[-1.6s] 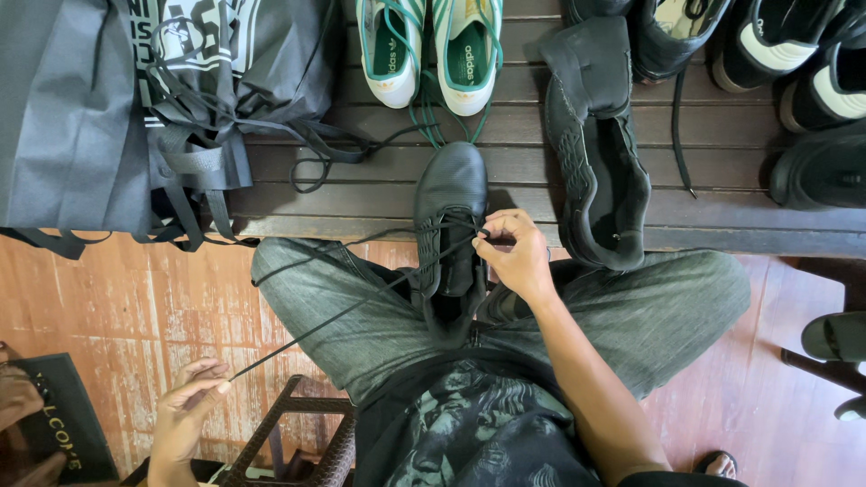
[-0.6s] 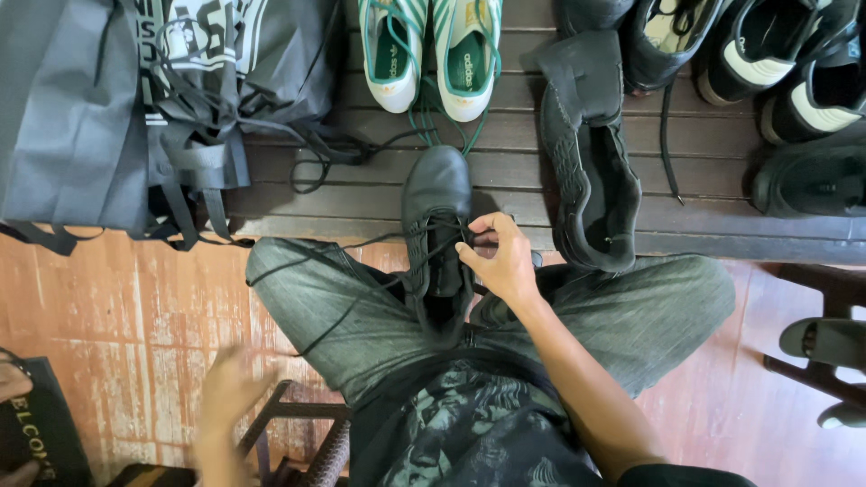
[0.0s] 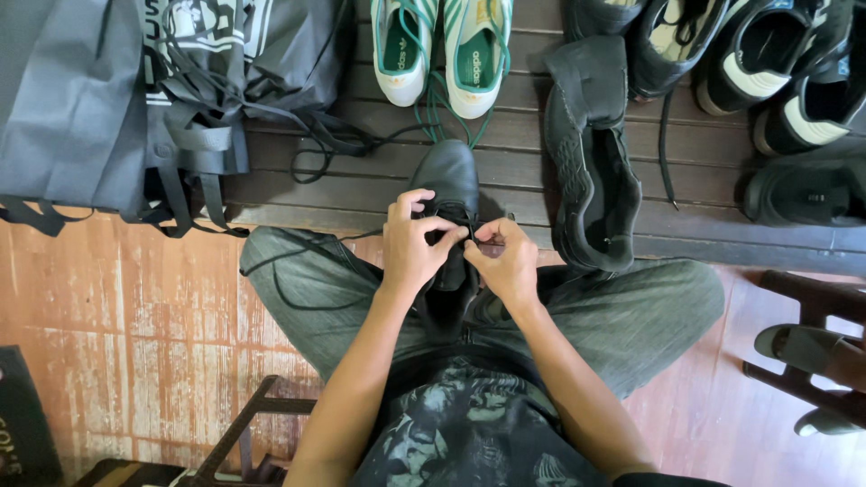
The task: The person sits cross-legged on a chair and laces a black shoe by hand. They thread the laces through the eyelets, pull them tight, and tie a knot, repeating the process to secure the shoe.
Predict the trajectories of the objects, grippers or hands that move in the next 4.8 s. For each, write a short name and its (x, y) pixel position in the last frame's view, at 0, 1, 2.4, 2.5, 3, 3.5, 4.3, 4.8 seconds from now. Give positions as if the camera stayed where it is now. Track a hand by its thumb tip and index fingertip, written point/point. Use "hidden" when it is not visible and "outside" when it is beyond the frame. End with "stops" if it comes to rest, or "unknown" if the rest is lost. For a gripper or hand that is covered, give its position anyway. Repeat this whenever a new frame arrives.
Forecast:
black shoelace: (460, 230) (458, 231) (448, 230) (448, 229) (443, 222) (444, 220) (378, 229) (366, 224)
left hand: (462, 233)/(451, 233) (459, 231)/(452, 234) (452, 239)/(433, 251) (451, 250)/(430, 258) (427, 238)/(421, 223) (419, 233)/(415, 230) (359, 224)/(362, 225) (287, 264)/(296, 259)
right hand: (466, 247)/(479, 239) (464, 243)/(476, 238) (465, 249)/(475, 224) (465, 250)/(474, 223) (463, 259)/(470, 236) (471, 251)/(470, 231) (370, 221)/(376, 233) (420, 193)/(421, 210)

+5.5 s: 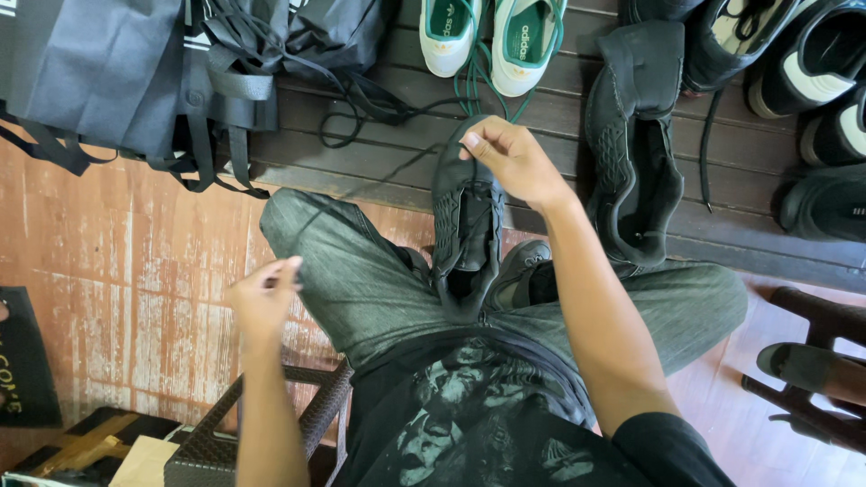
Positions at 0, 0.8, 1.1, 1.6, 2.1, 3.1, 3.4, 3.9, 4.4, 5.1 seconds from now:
black shoelace: (403, 166) (413, 225) (414, 216) (421, 200) stops
left hand: (297, 264)/(297, 261) (450, 238)/(440, 230) (426, 214)/(422, 209) (439, 199)/(429, 197) (447, 196)/(439, 195) (440, 200)/(430, 197) (447, 201)/(436, 198) (445, 204)/(437, 196) stops
right hand: (464, 136)/(459, 153) (447, 246)/(446, 247) (481, 217)/(481, 212) (464, 214)/(463, 205) (461, 212)/(458, 200) (456, 210)/(445, 202) (453, 211)/(449, 200) stops

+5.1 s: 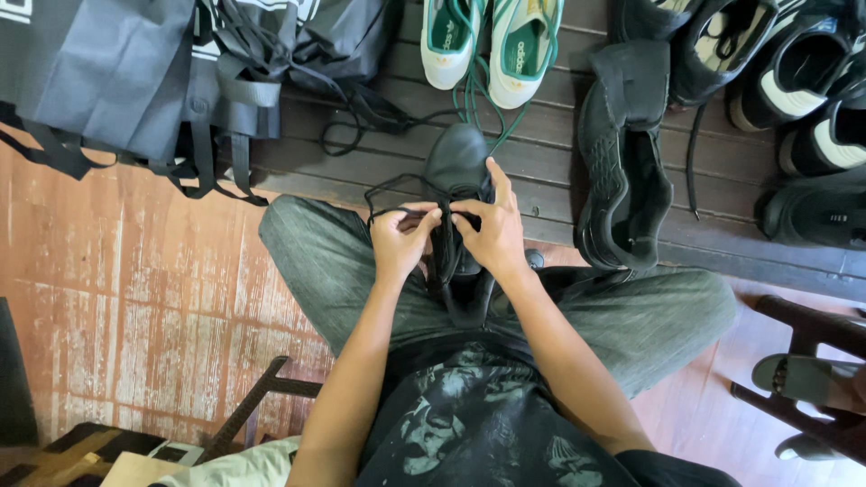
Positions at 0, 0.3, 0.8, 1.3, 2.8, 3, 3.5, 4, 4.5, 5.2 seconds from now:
black shoelace: (424, 211) (427, 211) (439, 220) (470, 228) (467, 219) (462, 213) (461, 213) (467, 223) (473, 229) (477, 227)
left hand: (440, 214)/(435, 205) (449, 217)/(441, 206) (452, 226)/(443, 212) (452, 230)/(439, 217) (438, 213)/(409, 220) (459, 234)/(410, 214) (457, 232)/(422, 217) (461, 230)/(432, 226) (462, 233)/(441, 228) (453, 218)/(442, 235)
right hand: (458, 219)/(452, 207) (456, 221)/(452, 211) (471, 230)/(471, 230) (541, 257)/(539, 256) (599, 199)/(588, 220) (477, 226)/(483, 220) (468, 231)/(480, 242) (493, 270)/(504, 276) (510, 296)/(522, 302) (496, 301)/(501, 291)

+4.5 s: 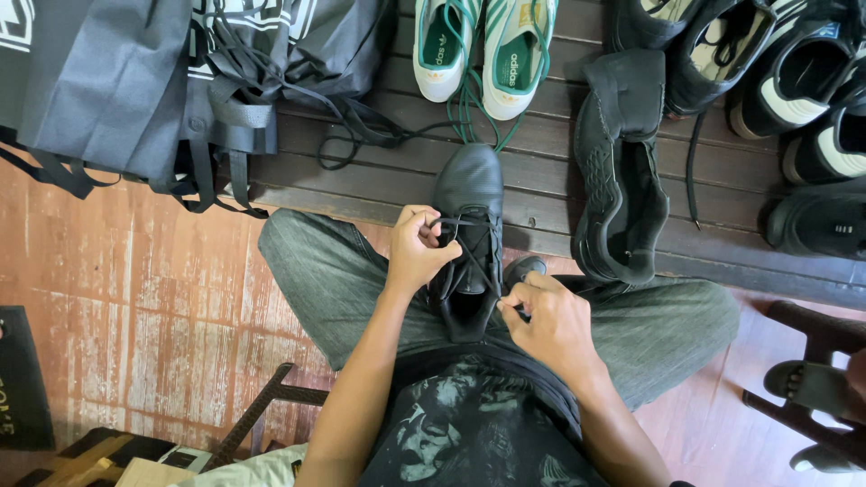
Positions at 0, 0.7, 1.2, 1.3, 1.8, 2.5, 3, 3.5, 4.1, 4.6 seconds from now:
black shoelace: (467, 241) (471, 237) (464, 225) (463, 224) (466, 225) (473, 234) (475, 235) (478, 230) stops
left hand: (457, 244)/(435, 240) (449, 228)/(437, 245) (454, 241)/(441, 245) (460, 246)/(437, 243) (468, 251)/(449, 233) (462, 249)/(457, 235) (458, 251)/(449, 225) (464, 248)/(456, 246) (475, 249)/(468, 253) (456, 231)/(455, 244)
right hand: (504, 308)/(516, 315) (490, 313)/(496, 303) (461, 249)/(474, 241) (460, 247)/(472, 243) (474, 246)/(481, 252) (493, 260)/(505, 272) (511, 257)/(523, 264) (514, 247)/(516, 244) (494, 255)/(502, 230) (511, 238)/(509, 225)

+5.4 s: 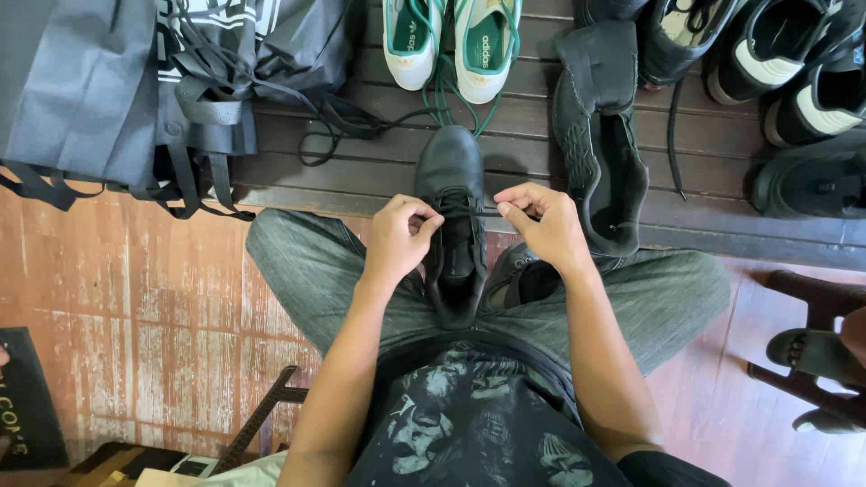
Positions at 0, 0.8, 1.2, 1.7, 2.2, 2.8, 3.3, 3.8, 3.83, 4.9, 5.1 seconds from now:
left hand: (441, 221)/(435, 221) (415, 229)/(415, 228) (414, 245)/(412, 245) (401, 250)/(406, 258) (390, 247)/(390, 248) (448, 237)/(423, 212) (444, 237)/(426, 215) (441, 236)/(429, 214) (441, 236)/(429, 214) (453, 219)/(449, 216) (461, 222)/(456, 219)
right hand: (501, 211)/(498, 200) (506, 236)/(495, 226) (508, 252)/(502, 244) (539, 261)/(538, 263) (562, 252)/(559, 266) (457, 216)/(459, 214) (453, 217)/(458, 218) (453, 222)/(462, 225) (453, 222)/(462, 226) (470, 227)/(486, 231) (469, 226)/(484, 229)

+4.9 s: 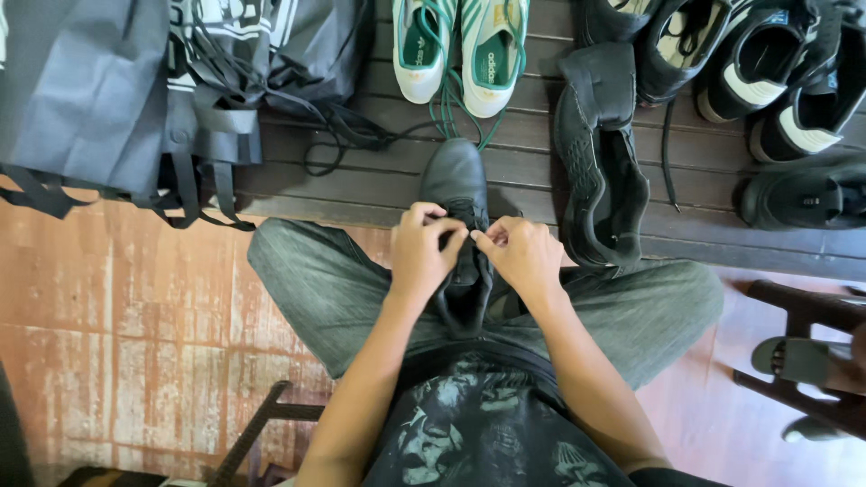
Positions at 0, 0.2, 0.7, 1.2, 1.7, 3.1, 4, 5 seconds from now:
left hand: (463, 231)/(459, 228) (470, 234)/(464, 231) (468, 241)/(462, 243) (461, 239)/(456, 243) (451, 257)/(440, 262) (382, 249)/(381, 252) (455, 272)/(433, 235) (437, 223)/(432, 209)
right hand: (478, 239)/(493, 243) (476, 238)/(491, 240) (480, 240)/(487, 247) (482, 243)/(493, 240) (575, 264)/(576, 261) (591, 276)/(599, 280) (480, 267)/(494, 252) (517, 271)/(521, 266)

